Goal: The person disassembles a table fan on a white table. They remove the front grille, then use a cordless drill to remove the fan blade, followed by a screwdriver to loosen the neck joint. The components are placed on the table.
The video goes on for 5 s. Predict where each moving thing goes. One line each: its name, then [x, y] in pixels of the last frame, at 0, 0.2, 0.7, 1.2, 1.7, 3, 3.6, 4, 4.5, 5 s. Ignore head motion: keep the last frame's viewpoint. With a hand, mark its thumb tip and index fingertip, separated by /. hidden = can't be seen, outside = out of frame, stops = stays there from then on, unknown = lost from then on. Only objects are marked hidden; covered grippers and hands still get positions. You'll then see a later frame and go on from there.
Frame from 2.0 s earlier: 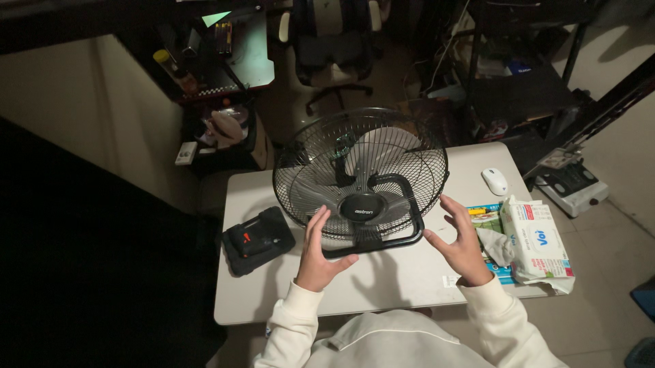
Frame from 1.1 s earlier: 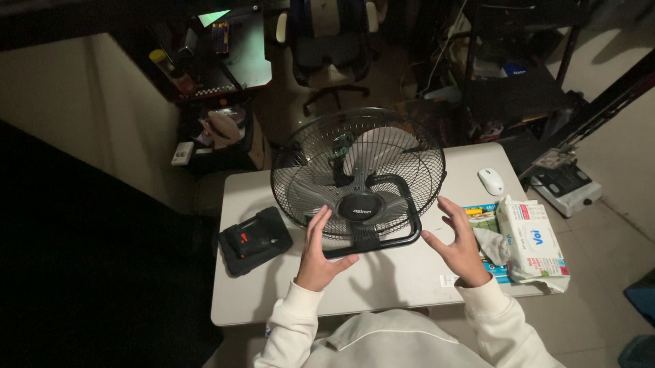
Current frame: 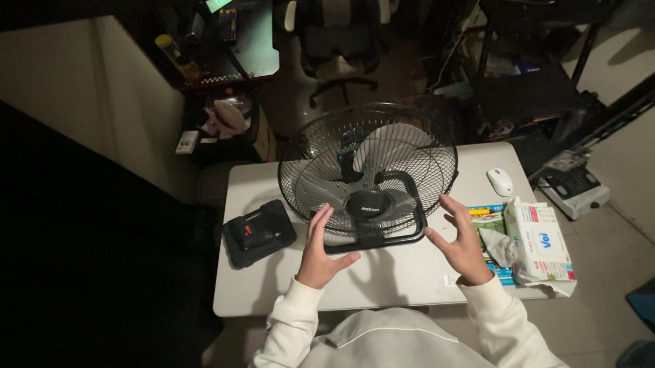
black table fan: [367, 175] [367, 175] [369, 177] [345, 198] [341, 192] [357, 191] [376, 200] [374, 196] [382, 190] [380, 190]
round wire front fan grille: [367, 191] [367, 191] [371, 194] [348, 213] [342, 204] [358, 204] [379, 215] [374, 213] [383, 208] [381, 208]
left hand: [359, 255]/[330, 209] [358, 255]/[328, 209] [351, 243]/[316, 207] [369, 222]/[338, 180] [370, 191]/[335, 141] [376, 189]/[339, 142] [385, 185]/[347, 142] [467, 216]/[458, 180] [462, 206]/[453, 189] [459, 201]/[454, 185]
right hand: [426, 231]/[441, 196] [427, 228]/[439, 197] [427, 228]/[440, 196] [397, 204]/[405, 170] [384, 194]/[390, 158] [434, 189]/[427, 175] [448, 235]/[453, 219] [447, 226]/[452, 215] [445, 234]/[455, 222] [444, 232]/[457, 223]

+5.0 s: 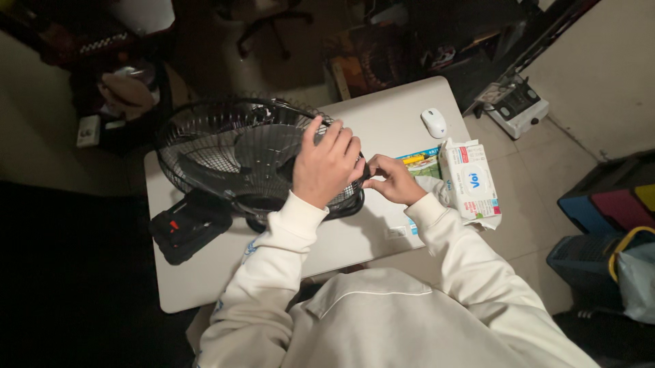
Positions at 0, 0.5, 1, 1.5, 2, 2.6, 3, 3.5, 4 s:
black table fan: [261, 160] [264, 150] [289, 144] [289, 140] [294, 143] [289, 145] [285, 143] [288, 143] [294, 144]
round wire front fan grille: [260, 181] [264, 173] [285, 162] [290, 160] [295, 164] [287, 167] [287, 164] [288, 164] [297, 164]
left hand: [359, 156]/[350, 140] [330, 183]/[334, 170] [290, 214]/[284, 208] [304, 203]/[307, 201] [323, 209]/[318, 199] [318, 196]/[323, 193] [315, 197]/[321, 203] [308, 195]/[312, 192] [245, 206]/[253, 196]
right hand: [363, 186]/[374, 174] [366, 188]/[362, 177] [350, 189]/[344, 186] [349, 193]/[344, 190] [328, 208]/[323, 206] [347, 188]/[384, 145] [352, 175]/[386, 138] [350, 184]/[383, 144] [358, 184]/[386, 146]

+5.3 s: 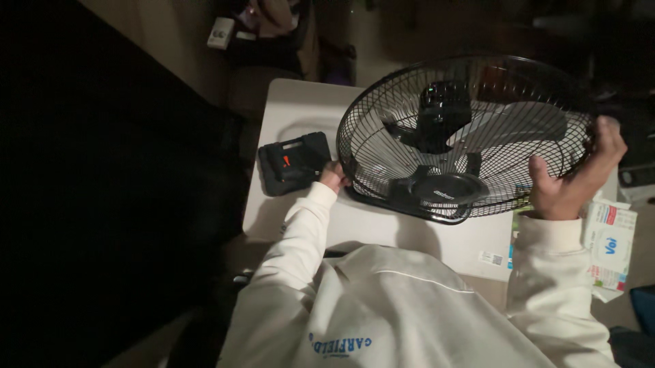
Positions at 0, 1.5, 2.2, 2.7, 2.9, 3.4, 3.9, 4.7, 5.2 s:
black table fan: [450, 140] [439, 136] [429, 140] [429, 145] [431, 146] [432, 149] [441, 142] [446, 161] [449, 164]
round wire front fan grille: [455, 164] [444, 158] [431, 163] [429, 166] [429, 168] [427, 172] [428, 159] [437, 172] [439, 175]
left hand: [347, 156]/[350, 165] [338, 162]/[336, 160] [338, 167]/[334, 159] [331, 169]/[331, 166] [328, 173]/[330, 170] [349, 187]/[330, 174] [390, 176]/[364, 158] [487, 156]/[485, 120] [484, 149]/[478, 137]
right hand: [529, 156]/[599, 121] [532, 155]/[554, 141] [518, 157]/[538, 148] [523, 155]/[542, 148] [526, 153]/[543, 148] [538, 153]/[578, 132] [554, 145]/[560, 133] [538, 159]/[536, 146] [538, 162]/[537, 153]

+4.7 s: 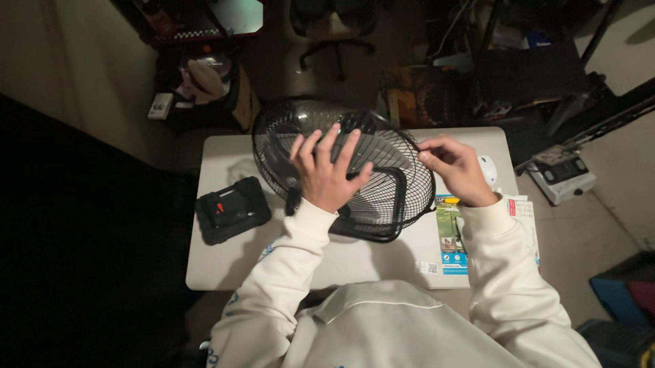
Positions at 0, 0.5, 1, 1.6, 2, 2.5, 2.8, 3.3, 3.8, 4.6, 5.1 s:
black table fan: [345, 171] [347, 170] [345, 171] [336, 174] [328, 166] [339, 155] [342, 152] stops
round wire front fan grille: [340, 182] [338, 183] [337, 185] [334, 188] [334, 186] [352, 176] [359, 175] [364, 171] [361, 174] [353, 181] [347, 179]
left hand: [369, 160]/[356, 131] [360, 154]/[354, 145] [359, 145]/[354, 157] [357, 150]/[353, 150] [258, 179]/[247, 174] [284, 200]/[287, 196] [283, 199]/[282, 192] [280, 184]/[281, 179] [284, 193]/[283, 189] [281, 202]/[287, 194] [288, 204]/[297, 198]
right hand: [422, 158]/[419, 148] [419, 160]/[418, 153] [415, 159]/[414, 157] [421, 158]/[422, 156] [435, 158]/[433, 151] [389, 185]/[436, 141] [397, 179]/[442, 136] [410, 172]/[454, 133] [458, 162]/[467, 145] [437, 200]/[432, 195] [401, 217]/[414, 207]

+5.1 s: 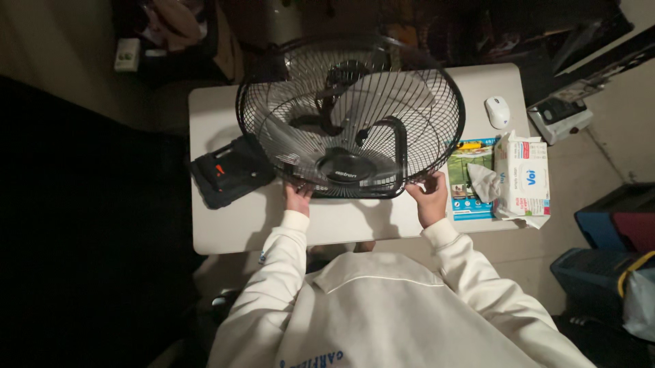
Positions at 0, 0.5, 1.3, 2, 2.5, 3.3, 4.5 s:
black table fan: [350, 120] [353, 119] [358, 128] [361, 135] stops
round wire front fan grille: [348, 146] [350, 142] [360, 144] [361, 145] [359, 149] [334, 195] [512, 223]
left hand: [285, 175]/[294, 167] [284, 175]/[295, 167] [264, 159]/[272, 165] [263, 155]/[269, 156] [255, 166]/[264, 162] [304, 216]/[295, 222] [422, 197]/[426, 200]
right hand: [407, 186]/[422, 175] [418, 184]/[420, 180] [420, 178]/[417, 178] [415, 188]/[420, 186] [452, 189]/[440, 189] [440, 195]/[429, 212] [616, 273]/[595, 279]

